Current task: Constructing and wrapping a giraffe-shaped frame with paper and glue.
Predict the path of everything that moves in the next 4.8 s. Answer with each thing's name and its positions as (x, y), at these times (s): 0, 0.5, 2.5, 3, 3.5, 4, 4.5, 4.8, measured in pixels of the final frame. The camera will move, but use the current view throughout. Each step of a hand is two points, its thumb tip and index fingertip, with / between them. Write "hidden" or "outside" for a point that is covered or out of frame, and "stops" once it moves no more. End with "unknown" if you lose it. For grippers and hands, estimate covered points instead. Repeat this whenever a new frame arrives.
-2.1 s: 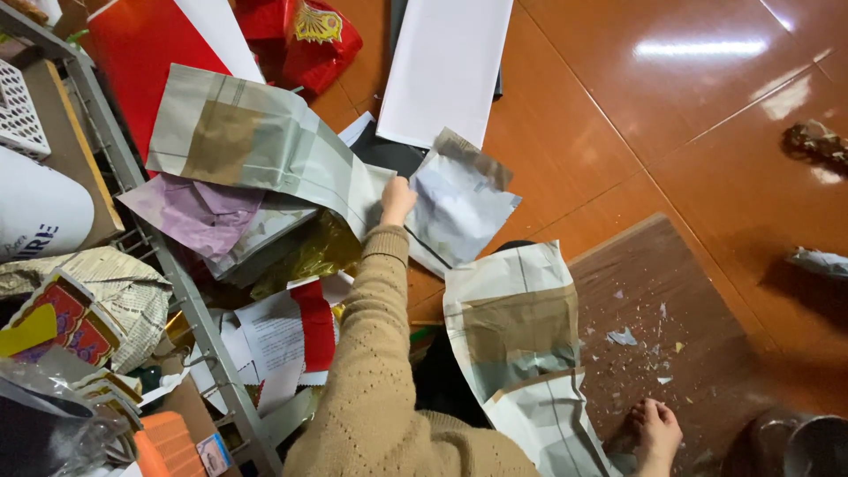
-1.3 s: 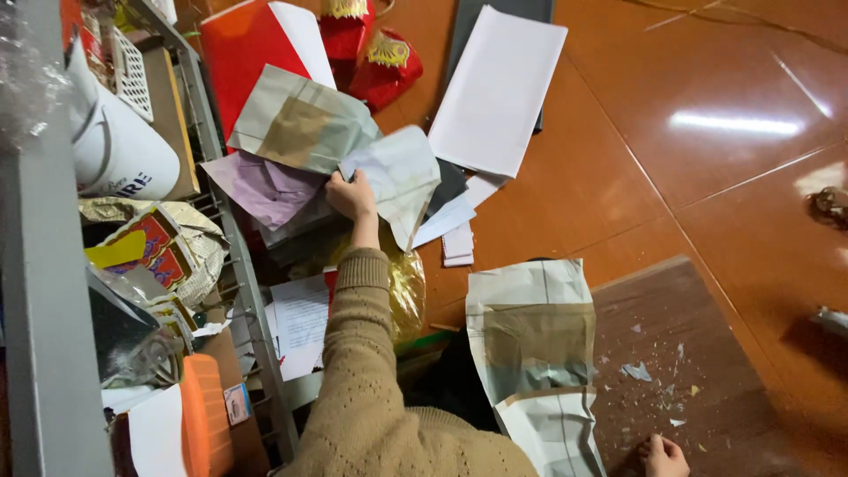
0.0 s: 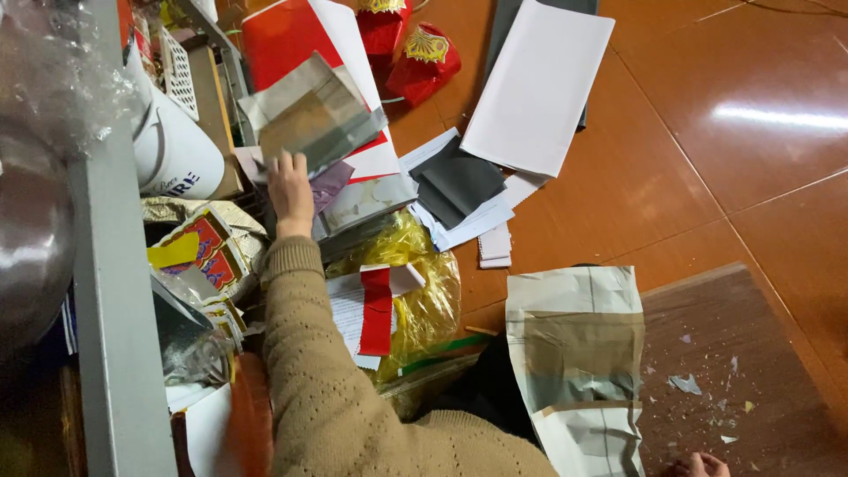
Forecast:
grey-green paper with brown tape: (311, 119) (301, 113) (293, 156) stops
glossy red sheet with white back: (302, 40) (302, 40) (302, 40) (315, 34) (291, 33) (708, 190) outside outside
folded white paper stack: (539, 86) (539, 86) (554, 91) (558, 98) stops
left hand: (301, 164)/(303, 159) (303, 150)/(300, 134) (510, 144)/(510, 147) (361, 116)/(344, 108) (296, 35)/(304, 41) (690, 305)/(717, 301) (743, 462)/(781, 395) outside/(817, 412)
right hand: (691, 441)/(695, 446) (670, 417)/(671, 422) unknown

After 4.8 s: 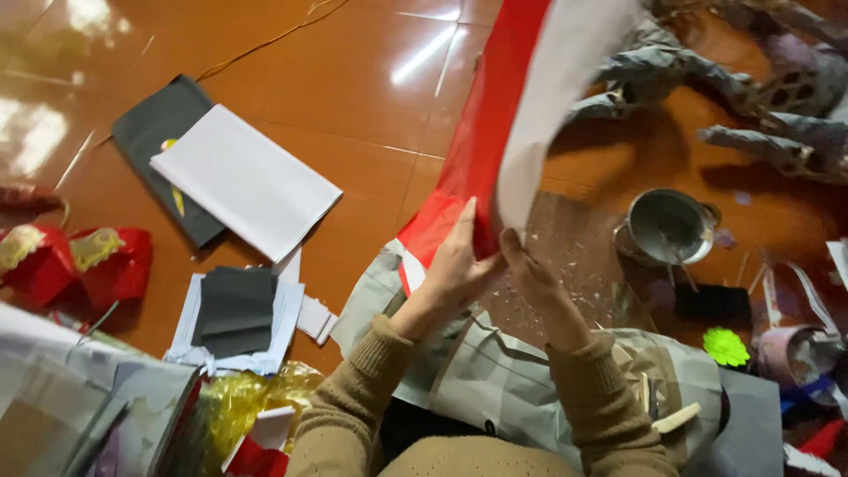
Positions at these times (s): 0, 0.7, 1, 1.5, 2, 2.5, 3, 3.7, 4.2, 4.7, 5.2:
glossy red sheet with white back: (517, 113) (495, 179) (473, 202) (455, 199) (543, 71) (448, 149) (453, 93) (453, 93) (450, 134) (468, 114) (465, 111)
left hand: (502, 249)/(475, 198) (354, 241)/(363, 241) (377, 243)/(388, 245) (376, 164)/(387, 156) (516, 2)/outside (352, 226)/(339, 220) (395, 211)/(386, 196) (473, 223)/(467, 216) (477, 192)/(483, 202) (486, 209)/(489, 234) (473, 191)/(479, 196)
right hand: (511, 234)/(492, 234) (620, 209)/(614, 210) (602, 223)/(586, 222) (520, 249)/(525, 228) (536, 142)/(526, 147) (517, 173)/(512, 174) (517, 164)/(510, 148) (499, 255)/(500, 260) (487, 244)/(488, 240) (516, 191)/(517, 189) (496, 217)/(497, 203)

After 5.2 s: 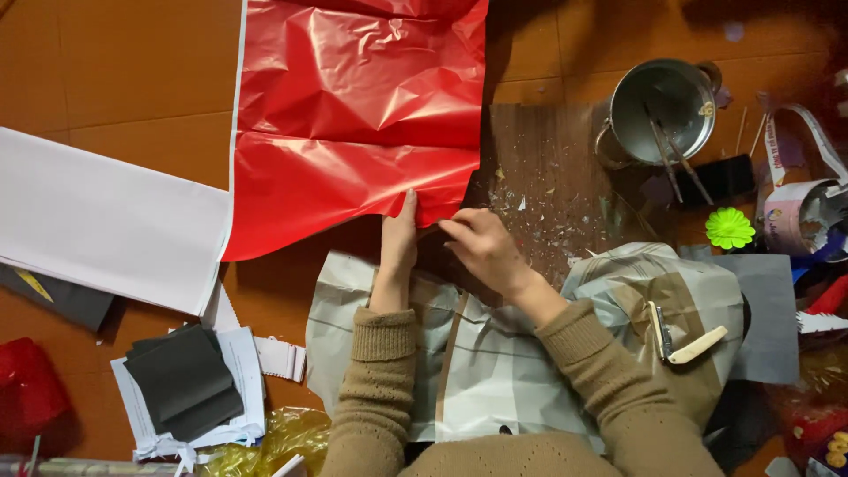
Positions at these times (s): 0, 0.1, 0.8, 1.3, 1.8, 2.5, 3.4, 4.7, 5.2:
glossy red sheet with white back: (358, 99) (358, 97) (357, 107) (352, 103) (354, 107) (343, 109) (360, 126) (351, 215) (340, 221)
folded white paper stack: (106, 219) (106, 219) (106, 219) (106, 219) (106, 219) (106, 219) (120, 231) (369, 111) (361, 104)
left hand: (409, 190)/(416, 186) (411, 191)/(422, 195) (409, 191)/(411, 193) (372, 189)/(383, 204) (376, 190)/(388, 204) (375, 187)/(367, 199) (170, 297)/(164, 297) (463, 284)/(453, 248) (447, 273)/(447, 262)
right hand: (451, 237)/(447, 221) (453, 236)/(442, 221) (446, 232)/(438, 218) (445, 238)/(428, 228) (453, 248)/(415, 234) (438, 246)/(435, 238) (452, 282)/(442, 255) (457, 146)/(459, 127) (456, 144)/(477, 112)

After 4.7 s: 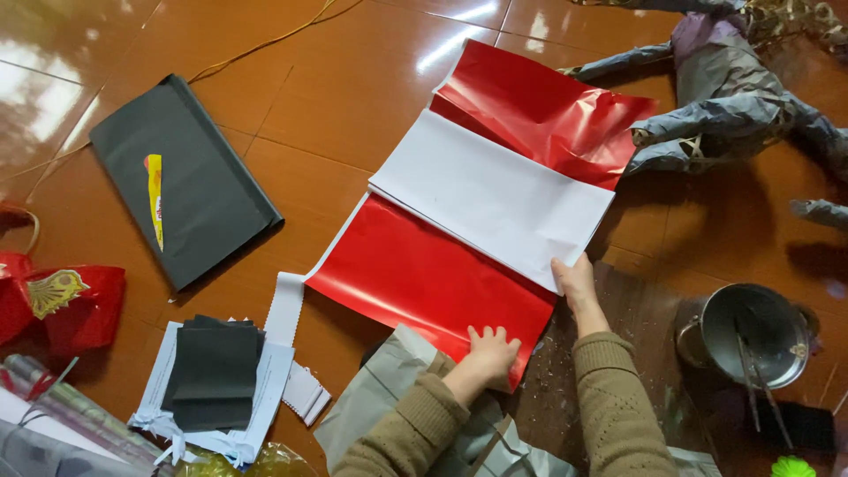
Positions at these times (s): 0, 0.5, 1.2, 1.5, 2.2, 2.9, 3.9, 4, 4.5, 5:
glossy red sheet with white back: (444, 272) (428, 274) (442, 266) (448, 279) (443, 256) (503, 168) (503, 191) (502, 187) (503, 187) (458, 202)
left hand: (509, 382)/(512, 343) (495, 364)/(498, 354) (531, 337)/(520, 331) (547, 367)/(540, 378) (537, 412)/(541, 422) (471, 258)/(472, 273) (417, 246)/(413, 243) (417, 243)/(414, 243) (420, 243)/(415, 240) (425, 241)/(422, 234)
right hand: (553, 257)/(560, 243) (552, 255)/(582, 238) (519, 340)/(510, 318) (529, 339)/(524, 318) (527, 306)/(522, 296) (571, 224)/(574, 226) (558, 272)/(580, 263) (560, 275)/(581, 264) (604, 247)/(626, 242) (518, 254)/(508, 250)

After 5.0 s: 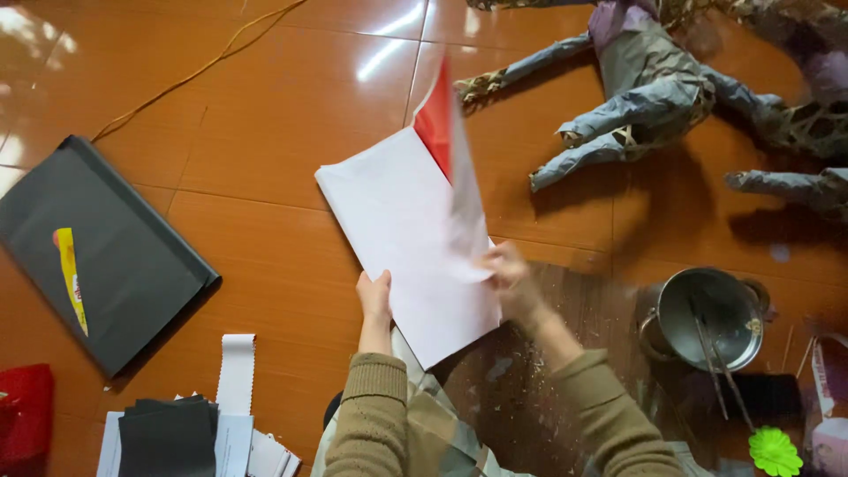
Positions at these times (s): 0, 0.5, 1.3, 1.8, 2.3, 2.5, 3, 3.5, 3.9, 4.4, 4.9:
glossy red sheet with white back: (413, 225) (421, 240) (431, 208) (650, 264) (603, 327) (608, 369) (540, 341) (528, 313) (514, 294) (524, 287) (504, 305)
left hand: (388, 270)/(384, 262) (390, 260)/(384, 261) (408, 249)/(399, 230) (507, 329)/(507, 316) (524, 343)/(522, 326) (525, 371)/(522, 337) (466, 391)/(409, 331) (409, 312)/(412, 308) (411, 313)/(412, 304) (418, 298)/(416, 294) (409, 306)/(406, 302)
right hand: (484, 273)/(473, 270) (449, 334)/(433, 321) (550, 300)/(557, 266) (683, 344)/(668, 301) (650, 375)/(641, 339) (648, 384)/(639, 350) (648, 371)/(638, 359) (563, 307)/(577, 272) (558, 357)/(576, 329) (647, 350)/(649, 350) (590, 295)/(619, 274)

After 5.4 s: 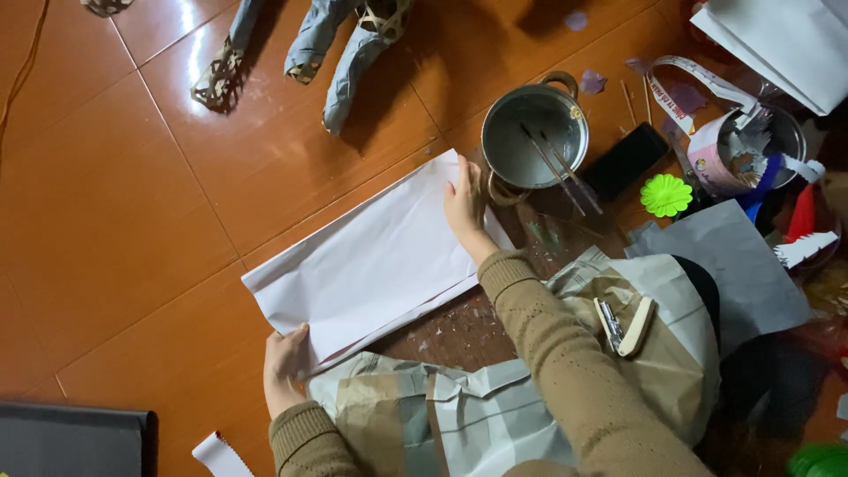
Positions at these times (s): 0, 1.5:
right hand: (446, 184)/(459, 153) (415, 219)/(400, 199)

